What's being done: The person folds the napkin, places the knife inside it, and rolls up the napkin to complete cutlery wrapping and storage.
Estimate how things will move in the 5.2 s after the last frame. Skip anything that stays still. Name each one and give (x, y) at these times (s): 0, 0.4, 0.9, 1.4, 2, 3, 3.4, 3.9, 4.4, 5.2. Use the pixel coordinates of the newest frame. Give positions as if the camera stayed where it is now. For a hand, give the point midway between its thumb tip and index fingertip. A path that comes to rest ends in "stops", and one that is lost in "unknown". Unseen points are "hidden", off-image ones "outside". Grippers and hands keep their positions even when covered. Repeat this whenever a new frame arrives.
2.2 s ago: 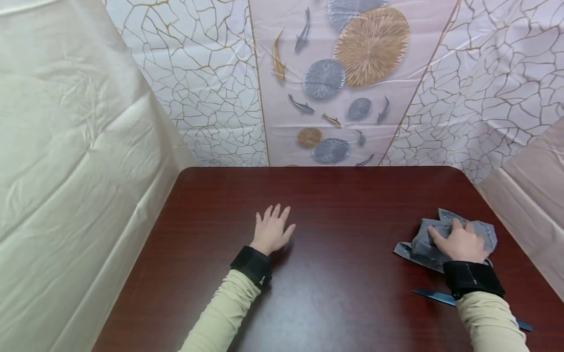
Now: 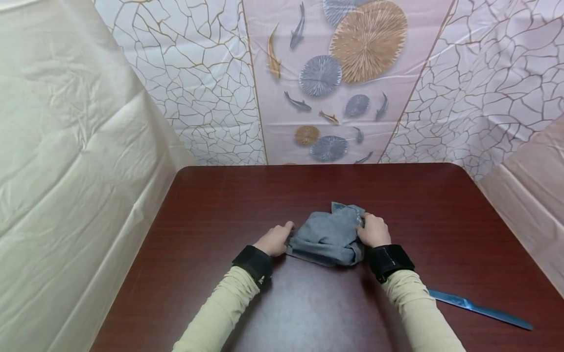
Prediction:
gray cloth napkin with white stitching: (328, 237) (327, 234) (315, 230) (310, 229) (310, 229) (303, 231) (304, 232) (304, 233) (301, 253) (301, 262)
left hand: (294, 236) (261, 233) (225, 229) (275, 227) (297, 251) (247, 248) (281, 255) (283, 258) (268, 272) (308, 206)
right hand: (364, 219) (385, 220) (412, 222) (382, 218) (354, 257) (372, 255) (351, 258) (336, 275) (352, 259) (348, 251)

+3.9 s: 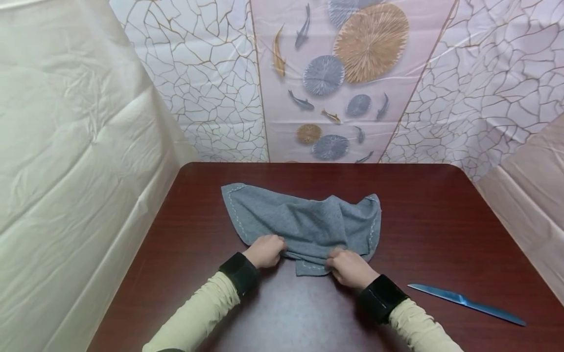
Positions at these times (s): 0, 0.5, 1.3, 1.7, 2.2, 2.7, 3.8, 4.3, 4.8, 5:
gray cloth napkin with white stitching: (305, 228) (302, 246) (302, 256) (302, 258) (311, 252) (312, 247) (314, 243) (318, 247) stops
left hand: (284, 253) (269, 265) (309, 203) (309, 207) (283, 192) (272, 201) (278, 204) (272, 200) (267, 197) (267, 202)
right hand: (336, 270) (352, 254) (348, 247) (357, 254) (380, 256) (382, 232) (311, 271) (325, 293) (347, 264) (368, 224)

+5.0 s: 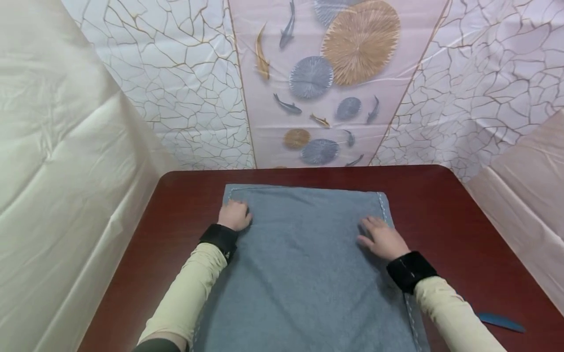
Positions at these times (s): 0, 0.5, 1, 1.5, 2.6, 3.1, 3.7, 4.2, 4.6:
gray cloth napkin with white stitching: (308, 260) (308, 246) (307, 238) (305, 232) (308, 241) (307, 243) (310, 248) stops
left hand: (255, 212) (255, 215) (255, 213) (254, 214) (256, 242) (251, 254) (224, 302) (218, 317) (235, 305)
right hand: (361, 232) (361, 214) (376, 190) (370, 182) (364, 247) (379, 283) (380, 293) (342, 279) (281, 300)

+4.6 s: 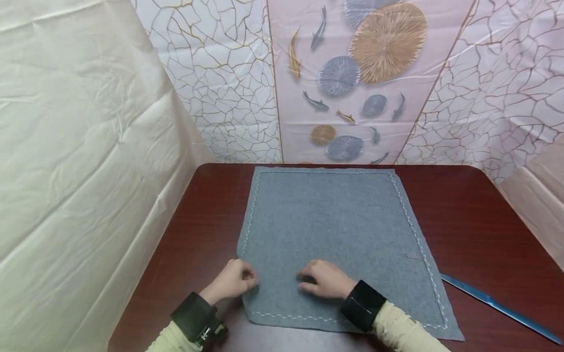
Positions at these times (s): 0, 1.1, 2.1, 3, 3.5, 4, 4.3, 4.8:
left hand: (262, 280) (285, 277) (295, 273) (306, 267) (311, 264) (315, 260) (317, 259) (322, 256)
right hand: (303, 280) (309, 250) (331, 226) (346, 215) (353, 207) (358, 197) (362, 193) (372, 187)

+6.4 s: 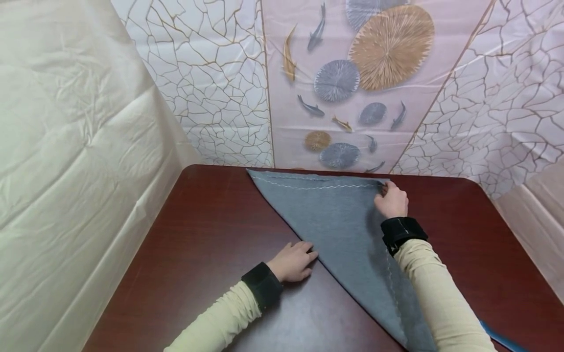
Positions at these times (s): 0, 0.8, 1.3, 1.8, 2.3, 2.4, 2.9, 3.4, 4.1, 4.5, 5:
gray cloth napkin with white stitching: (341, 237) (344, 230) (348, 228) (347, 228) (349, 228) (348, 229) (348, 225) (346, 228) (339, 230) (330, 233) (322, 237)
left hand: (320, 261) (325, 259) (327, 257) (327, 256) (328, 256) (328, 253) (316, 217) unknown
right hand: (388, 187) (393, 180) (395, 178) (392, 183) (379, 201) (374, 208) (371, 245) (370, 248) (367, 249) (364, 249) (359, 250)

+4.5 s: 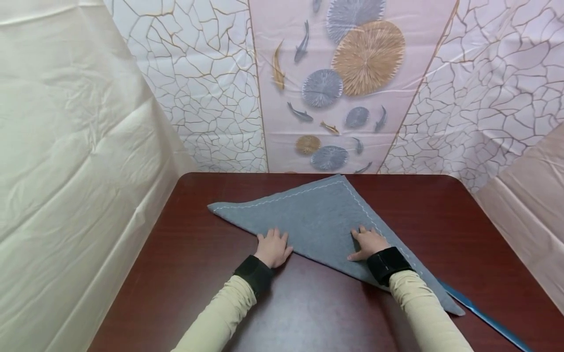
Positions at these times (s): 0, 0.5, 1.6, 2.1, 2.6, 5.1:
gray cloth napkin with white stitching: (323, 230) (315, 234) (307, 247) (306, 250) (306, 249) (311, 247)
left hand: (295, 239) (289, 252) (265, 270) (255, 272) (227, 266) (195, 268)
right hand: (355, 243) (350, 245) (375, 273) (393, 284) (395, 284) unknown

